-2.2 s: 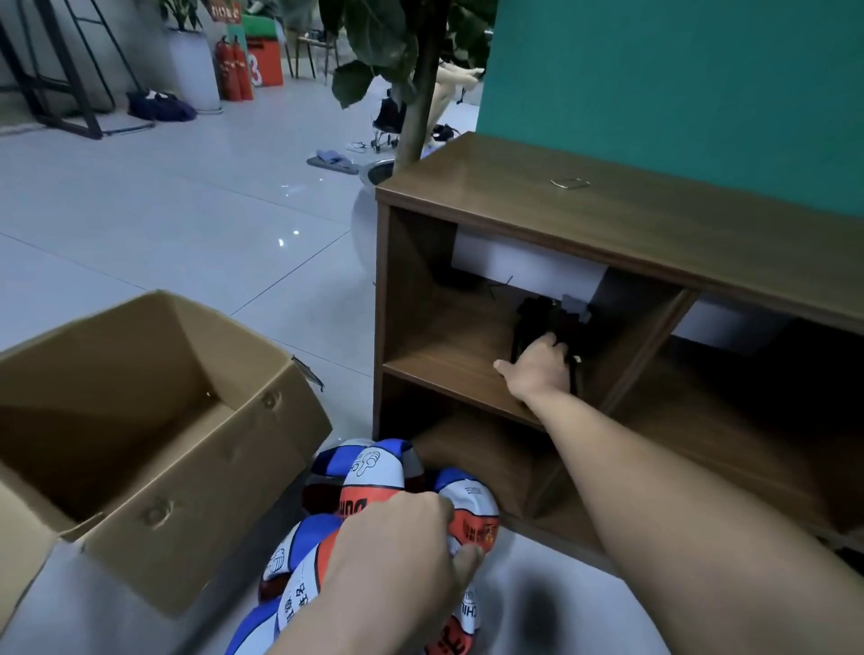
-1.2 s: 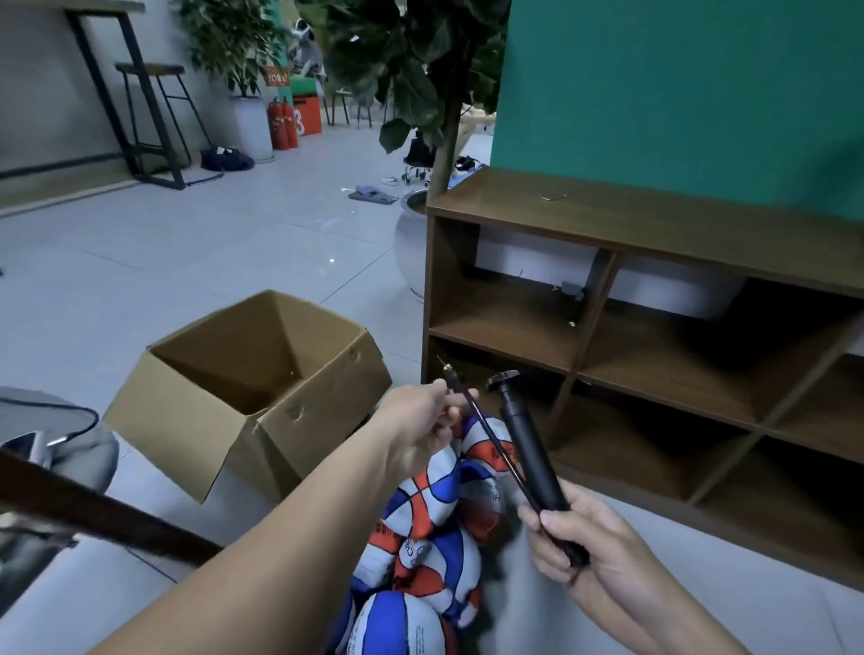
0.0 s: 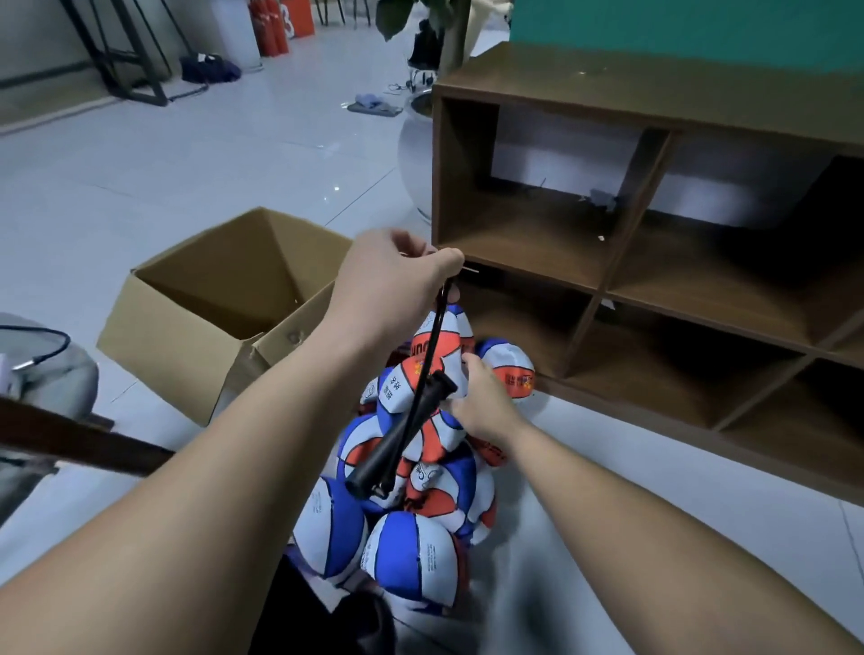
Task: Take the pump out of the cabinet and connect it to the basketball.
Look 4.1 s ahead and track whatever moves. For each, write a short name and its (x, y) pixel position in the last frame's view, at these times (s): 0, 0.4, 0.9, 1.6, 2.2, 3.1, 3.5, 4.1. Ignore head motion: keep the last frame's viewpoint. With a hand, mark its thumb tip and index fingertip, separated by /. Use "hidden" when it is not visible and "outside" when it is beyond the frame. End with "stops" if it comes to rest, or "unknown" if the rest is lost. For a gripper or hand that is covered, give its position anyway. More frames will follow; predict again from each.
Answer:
black hand pump with hose: (401, 436) (412, 466) (465, 503) (676, 535) (660, 454) (668, 489) (716, 495) hidden
red, white and blue basketball: (427, 382) (429, 389) (514, 379) (783, 462) (819, 454) (821, 468) (818, 464) (826, 481)
left hand: (455, 253)/(441, 275) (436, 235)/(423, 252) (549, 232)/(519, 256) (702, 328)/(698, 349) (776, 357)/(769, 357) (781, 376)/(784, 370) (776, 373)/(778, 370) (795, 421)/(799, 420)
right hand: (436, 401)/(454, 369) (425, 403)/(457, 373) (516, 400)/(549, 329) (799, 474)/(808, 377) (766, 441)/(797, 407) (772, 433)/(804, 404) (770, 432)/(801, 402) (767, 445)/(792, 430)

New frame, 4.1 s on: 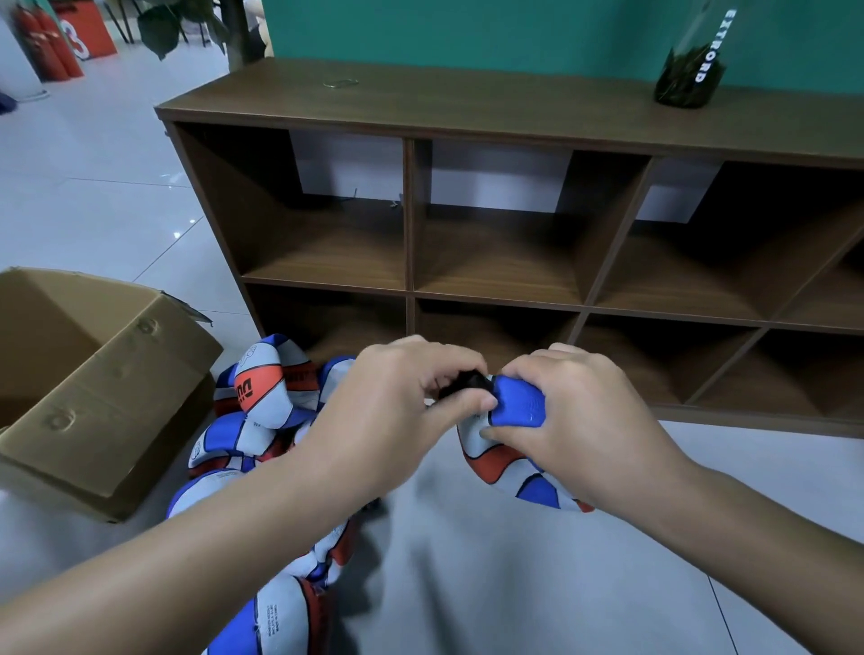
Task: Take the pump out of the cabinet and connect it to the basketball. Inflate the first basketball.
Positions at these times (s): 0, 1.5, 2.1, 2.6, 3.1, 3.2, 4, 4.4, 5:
black hand pump with hose: hidden (449, 518) (381, 528) (386, 564) (447, 481) (449, 484) (456, 459) (454, 444) (466, 463)
red, white and blue basketball: (521, 442) (553, 443) (568, 444) (477, 532) (445, 498) stops
left hand: (484, 396)/(485, 396) (374, 422)/(425, 400) (402, 489)/(403, 467) (387, 465)/(421, 471) (412, 427)/(412, 439) (428, 432)/(419, 449) (435, 486)/(416, 458) (439, 463)/(414, 446) (452, 460)/(425, 461)
right hand: (483, 420)/(503, 400) (522, 406)/(530, 379) (546, 393)/(561, 374) (495, 511)/(496, 495) (461, 548)/(482, 528) (478, 539)/(490, 528) (593, 442)/(587, 460) (578, 435)/(592, 452) (517, 433)/(516, 470)

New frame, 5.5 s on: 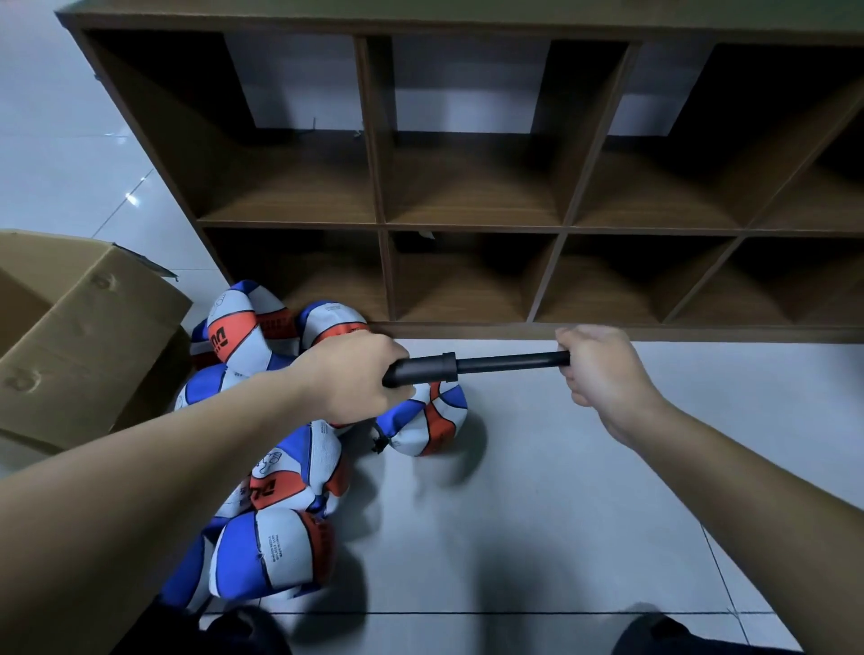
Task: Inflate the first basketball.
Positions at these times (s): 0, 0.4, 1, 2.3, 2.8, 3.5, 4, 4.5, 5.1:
black hand pump with hose: (435, 369) (438, 370) (452, 384) (455, 377) (453, 381) (442, 372) (455, 375) (456, 377) (442, 364)
left hand: (408, 380)/(383, 381) (417, 371)/(390, 376) (449, 387)/(417, 393) (438, 382)/(410, 391) (446, 388)/(417, 394) (418, 373)/(395, 382) (436, 378)/(415, 388) (441, 381)/(418, 390) (418, 374)/(395, 380)
right hand: (566, 336)/(573, 352) (541, 336)/(555, 367) (506, 343)/(513, 381) (527, 330)/(532, 370) (504, 332)/(514, 375) (550, 328)/(559, 361) (513, 326)/(522, 366) (503, 331)/(514, 368) (567, 319)/(582, 340)

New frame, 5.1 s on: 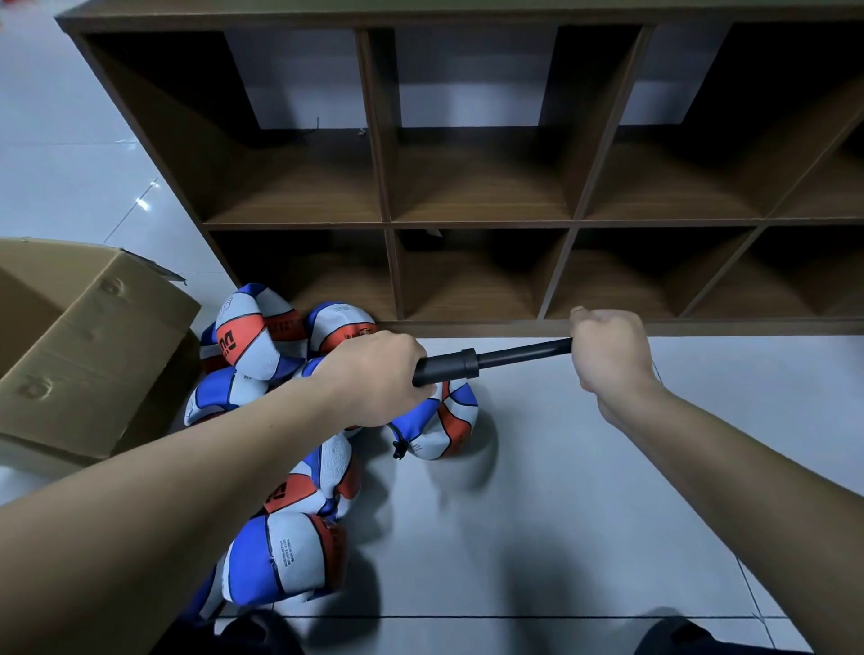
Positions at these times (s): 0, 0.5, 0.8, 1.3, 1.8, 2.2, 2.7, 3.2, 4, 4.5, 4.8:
black hand pump with hose: (452, 366) (456, 374) (463, 383) (461, 382) (446, 383) (451, 390) (460, 401) (449, 382) (452, 388) (459, 397) (463, 395)
left hand: (427, 376)/(404, 383) (438, 381)/(411, 387) (450, 389)/(427, 394) (450, 396)/(427, 396) (427, 394)/(398, 398) (434, 396)/(407, 402) (449, 408)/(426, 411) (433, 397)/(404, 399) (435, 397)/(409, 402) (449, 406)/(426, 409) (453, 410)/(428, 411)
right hand: (581, 317)/(597, 338) (542, 327)/(549, 360) (519, 336)/(524, 376) (512, 337)/(519, 373) (577, 349)/(585, 363) (541, 351)/(549, 380) (510, 364)/(517, 397) (553, 345)/(565, 356) (540, 358)/(551, 375) (508, 361)/(515, 392) (507, 355)/(517, 387)

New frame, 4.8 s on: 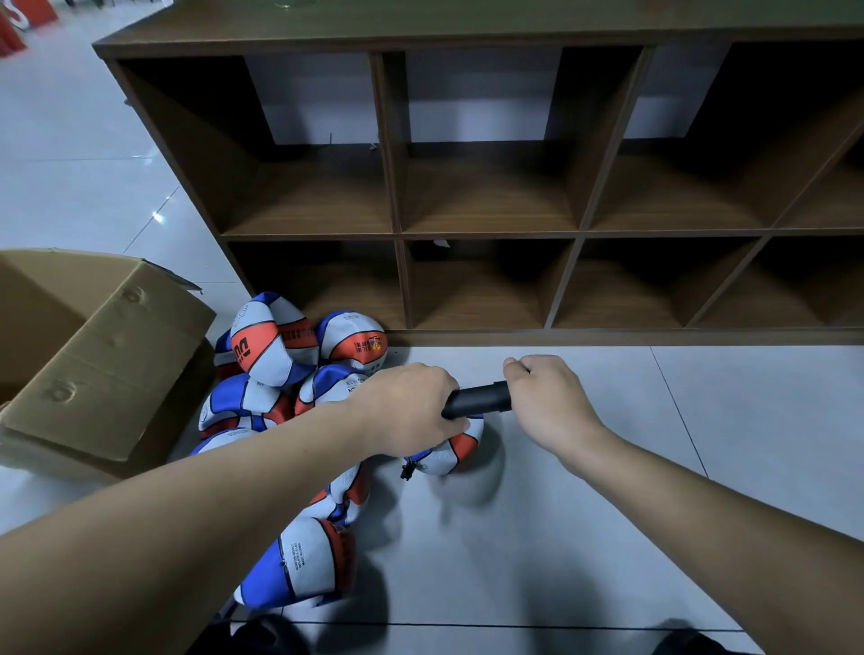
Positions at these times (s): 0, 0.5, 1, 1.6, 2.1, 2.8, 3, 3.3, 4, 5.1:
black hand pump with hose: (473, 400) (463, 393) (465, 393) (469, 401) (461, 385) (458, 398) (461, 405) (464, 409) (457, 381) (467, 396)
left hand: (463, 415)/(439, 415) (447, 410)/(419, 410) (449, 405)/(421, 409) (461, 412)/(438, 414) (445, 404)/(418, 404) (442, 410)/(420, 413) (446, 414)/(424, 418) (453, 419)/(428, 420) (440, 404)/(410, 403) (459, 405)/(434, 407)
right hand: (516, 361)/(525, 393) (589, 347)/(603, 362) (550, 353)/(555, 380) (518, 366)/(527, 395) (583, 350)/(598, 355) (544, 374)/(558, 386) (528, 373)/(541, 396) (511, 374)/(519, 405) (588, 342)/(607, 352) (517, 356)/(524, 389)

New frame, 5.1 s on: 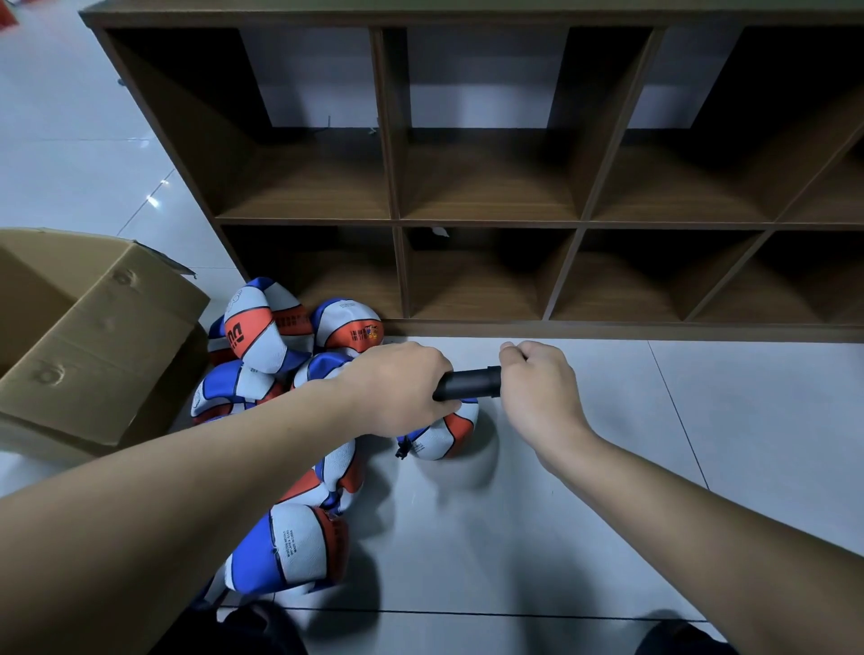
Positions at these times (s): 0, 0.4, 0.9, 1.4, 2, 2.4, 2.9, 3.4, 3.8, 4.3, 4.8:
black hand pump with hose: (463, 385) (464, 370) (451, 372) (461, 373) (465, 369) (452, 367) (443, 369) (459, 374) (460, 376) (454, 375) (446, 377)
left hand: (454, 394)/(429, 396) (448, 386)/(421, 386) (434, 383)/(407, 386) (449, 383)/(420, 388) (456, 386)/(423, 390) (434, 386)/(407, 388) (429, 384)/(401, 390) (454, 384)/(419, 392) (450, 384)/(421, 391) (435, 389)/(408, 391) (432, 390)/(404, 394)
right hand: (514, 345)/(521, 378) (546, 338)/(557, 354) (570, 339)/(583, 354) (524, 326)/(521, 359) (508, 322)/(524, 357) (575, 323)/(597, 332) (547, 323)/(557, 353) (507, 329)/(512, 367) (505, 336)/(514, 373) (582, 330)/(603, 349) (538, 347)/(560, 365)

